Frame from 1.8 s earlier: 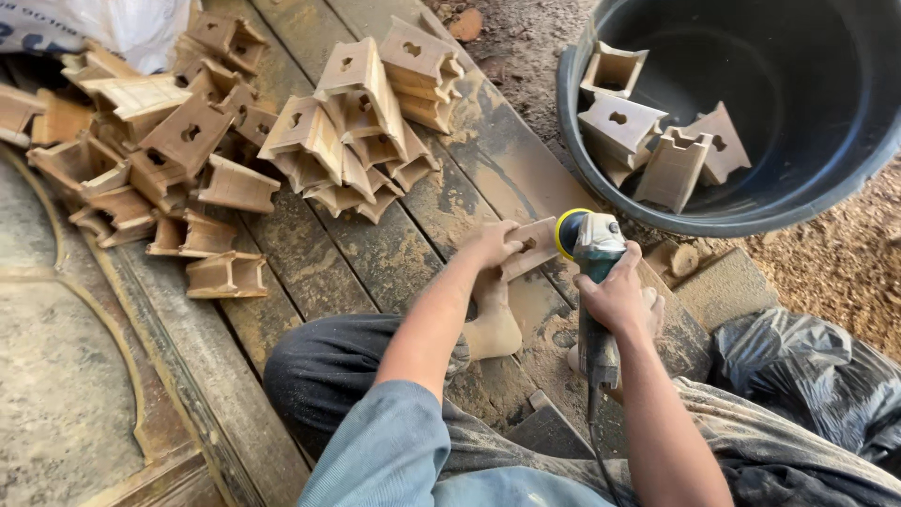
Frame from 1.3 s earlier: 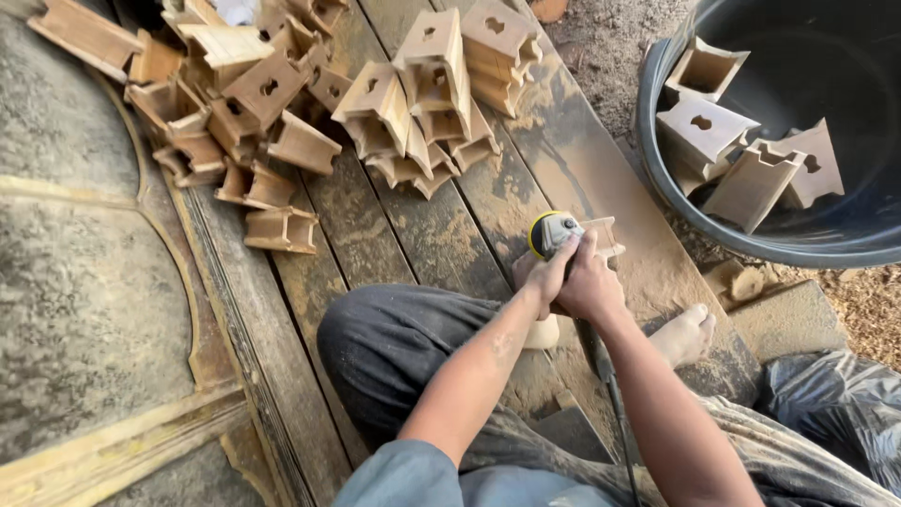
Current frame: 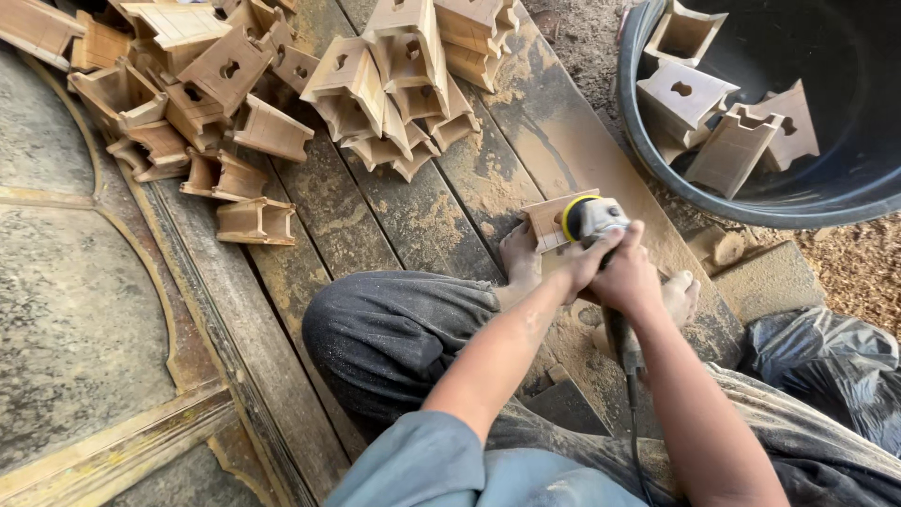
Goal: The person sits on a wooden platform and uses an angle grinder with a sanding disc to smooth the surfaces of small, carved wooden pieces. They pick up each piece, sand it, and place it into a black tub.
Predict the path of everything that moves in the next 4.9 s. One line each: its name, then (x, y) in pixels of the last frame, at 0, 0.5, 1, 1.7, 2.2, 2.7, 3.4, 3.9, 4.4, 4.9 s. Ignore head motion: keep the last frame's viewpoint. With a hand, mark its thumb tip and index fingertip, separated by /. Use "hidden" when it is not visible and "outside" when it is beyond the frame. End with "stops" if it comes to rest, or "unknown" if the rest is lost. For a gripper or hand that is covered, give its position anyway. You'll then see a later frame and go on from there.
angle grinder with yellow sanding disc: (608, 261) (609, 268) (604, 264) (619, 249) (676, 245) (599, 246) (607, 246) (612, 251) (614, 265) (615, 271)
left hand: (638, 232)/(611, 251) (636, 235)/(617, 251) (625, 233)/(609, 248) (600, 229)/(589, 245) (552, 232)/(556, 199) (541, 231)/(526, 232) (656, 199)/(618, 230) (649, 218)/(614, 237) (660, 231)/(623, 247) (648, 238)/(620, 253)
right hand: (586, 261)/(629, 231) (582, 276)/(628, 242) (579, 273)/(622, 237) (599, 255)/(644, 222) (659, 239)/(723, 214) (584, 249)/(617, 214) (586, 240)/(627, 215) (591, 245)/(633, 223) (591, 257)/(636, 239) (593, 267)/(635, 247)

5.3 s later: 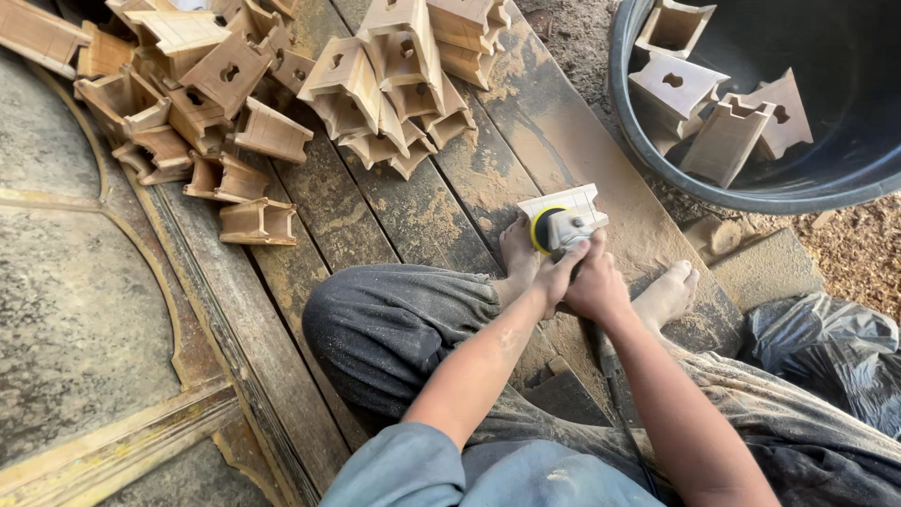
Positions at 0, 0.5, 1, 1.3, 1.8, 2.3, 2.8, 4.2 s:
angle grinder with yellow sanding disc: (580, 265) (573, 265) (573, 265) (637, 259) (723, 219) (846, 220) (785, 208) (649, 234)
carved hollow wooden piece: (560, 210) (560, 210) (560, 210) (560, 210) (582, 211) (711, 87) (741, 47) (741, 47)
carved hollow wooden piece: (341, 80) (341, 80) (341, 80) (341, 80) (341, 80) (341, 80) (335, 83) (572, 211)
left hand: (609, 236)/(591, 252) (593, 230)/(587, 247) (600, 229)/(583, 246) (609, 241)/(582, 234) (585, 212)/(572, 191) (682, 96)/(669, 71) (353, 73)/(311, 64) (555, 243)/(562, 190)
right hand: (563, 267)/(594, 240) (548, 290)/(590, 239) (560, 265)/(598, 237) (621, 264)/(664, 240) (699, 206)/(782, 190) (835, 215)/outside (771, 210)/(861, 199) (630, 236)/(687, 199)

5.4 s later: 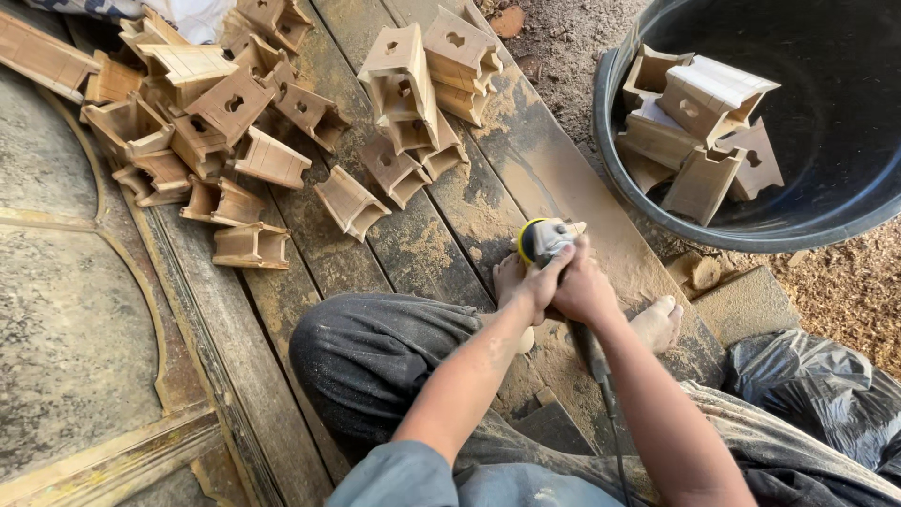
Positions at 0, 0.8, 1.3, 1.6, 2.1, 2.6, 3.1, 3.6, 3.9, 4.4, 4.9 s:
angle grinder with yellow sanding disc: (566, 279) (575, 274) (566, 286) (600, 282) (605, 291) (601, 292) (615, 288) (601, 274) (558, 273) (556, 287) (573, 295)
left hand: (572, 218)/(536, 249) (606, 240)/(579, 258) (598, 246)/(572, 264) (644, 255)/(607, 266) (641, 264)/(608, 273) (632, 264)/(610, 276) (650, 260)/(619, 272) (645, 238)/(619, 255) (593, 232)/(566, 253) (578, 255)/(557, 274) (588, 267)/(572, 280)
right hand: (547, 270)/(573, 244) (558, 267)/(586, 246) (547, 286)/(578, 254) (583, 275)/(616, 254) (590, 286)/(627, 262) (582, 293)/(619, 267) (599, 282)/(636, 262) (583, 264)/(618, 242) (539, 265)/(567, 239) (538, 301)/(571, 262) (548, 307)/(584, 278)

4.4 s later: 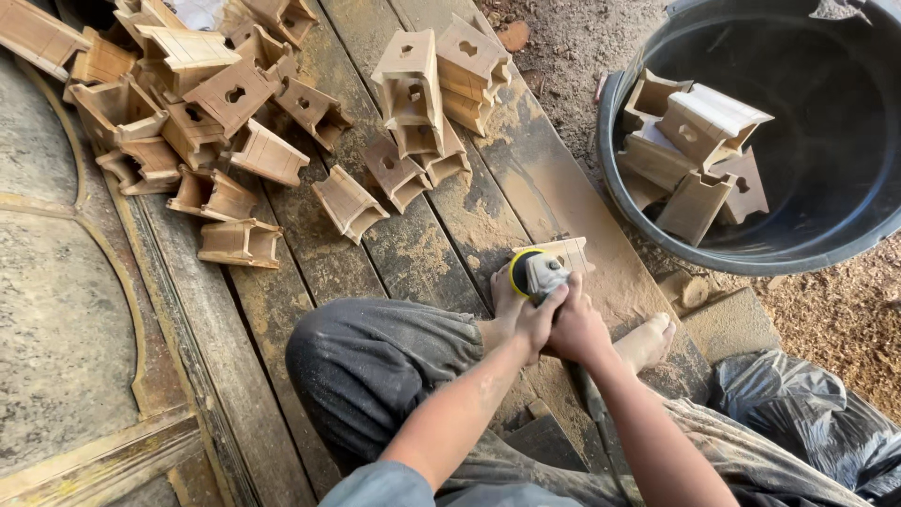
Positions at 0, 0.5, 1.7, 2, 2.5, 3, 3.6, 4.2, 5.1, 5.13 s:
angle grinder with yellow sanding disc: (558, 303) (572, 310) (639, 299) (607, 297) (563, 294) (557, 290) (566, 291) (590, 302) (570, 313) (567, 315)
left hand: (584, 273)/(557, 290) (588, 284)/(568, 295) (542, 259)/(543, 244) (522, 268)/(523, 256) (581, 254)/(560, 278) (567, 247)/(534, 266) (593, 256)/(557, 269) (633, 276)/(592, 285) (601, 283)/(575, 291) (602, 283)/(576, 291)
right hand: (539, 316)/(572, 278) (548, 322)/(583, 295) (624, 296)/(676, 272) (590, 301)/(633, 268) (541, 291)/(569, 263) (530, 285)/(564, 261) (544, 283)/(577, 266) (563, 297)/(602, 278) (551, 313)/(588, 291) (550, 315)/(588, 292)

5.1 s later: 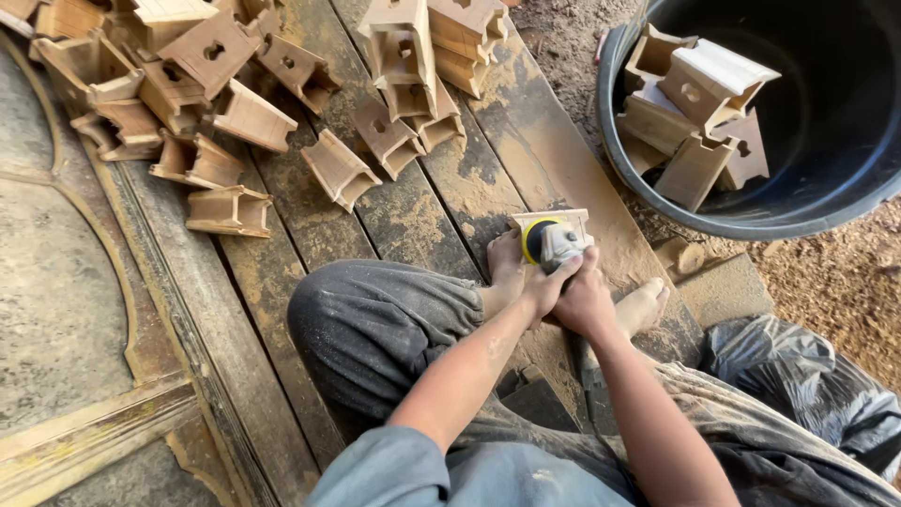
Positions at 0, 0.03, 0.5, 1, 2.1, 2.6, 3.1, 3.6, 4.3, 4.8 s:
angle grinder with yellow sanding disc: (567, 277) (564, 279) (577, 281) (581, 278) (597, 250) (592, 258) (633, 261) (586, 250) (575, 255) (573, 257)
carved hollow wooden piece: (552, 228) (552, 228) (552, 228) (552, 228) (552, 228) (543, 225) (554, 229) (534, 222) stops
left hand: (599, 245)/(572, 255) (600, 245)/(573, 255) (605, 250)/(574, 262) (611, 253)/(573, 264) (633, 218)/(588, 234) (556, 218)/(531, 217) (545, 245)/(544, 211) (538, 212)/(523, 220) (630, 219)/(584, 243) (625, 221)/(584, 239)
right hand: (548, 277)/(586, 254) (547, 279)/(585, 256) (555, 275)/(588, 262) (556, 274)/(597, 257) (584, 240)/(616, 228) (574, 257)/(610, 231) (617, 259)/(671, 235) (571, 254)/(604, 220) (556, 244)/(592, 225) (551, 248)/(587, 226)

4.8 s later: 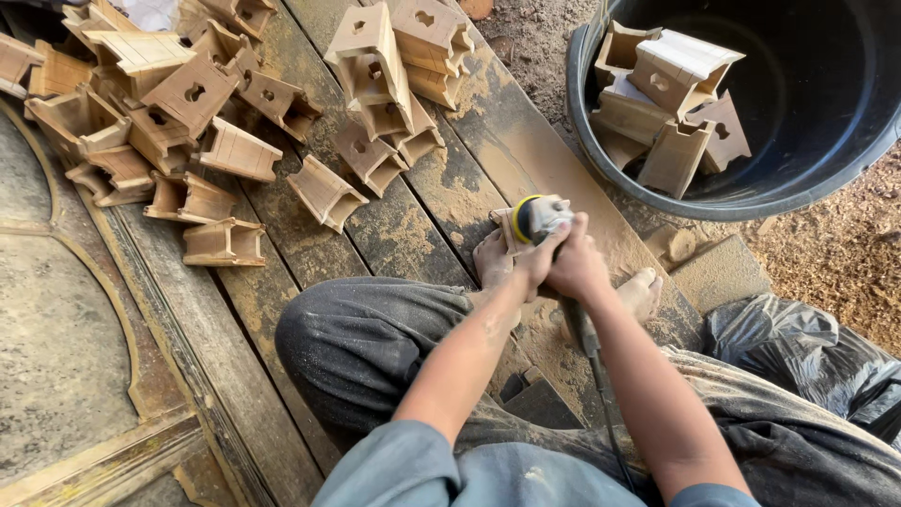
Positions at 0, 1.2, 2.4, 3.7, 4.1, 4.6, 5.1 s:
angle grinder with yellow sanding disc: (559, 256) (562, 262) (576, 270) (613, 263) (614, 254) (584, 256) (552, 254)
carved hollow wooden piece: (512, 228) (512, 228) (512, 228) (536, 219) (537, 227) (528, 236) (534, 226)
left hand: (601, 216)/(568, 237) (602, 230)/(569, 251) (617, 237)/(584, 257) (524, 249)/(517, 203) (523, 221)/(525, 206) (513, 225)/(499, 223) (588, 209)/(557, 237)
right hand: (537, 249)/(571, 225) (538, 271)/(571, 238) (558, 261)/(589, 247) (599, 265)/(647, 235) (596, 254)/(647, 226) (564, 261)/(600, 226) (529, 251)/(562, 230)

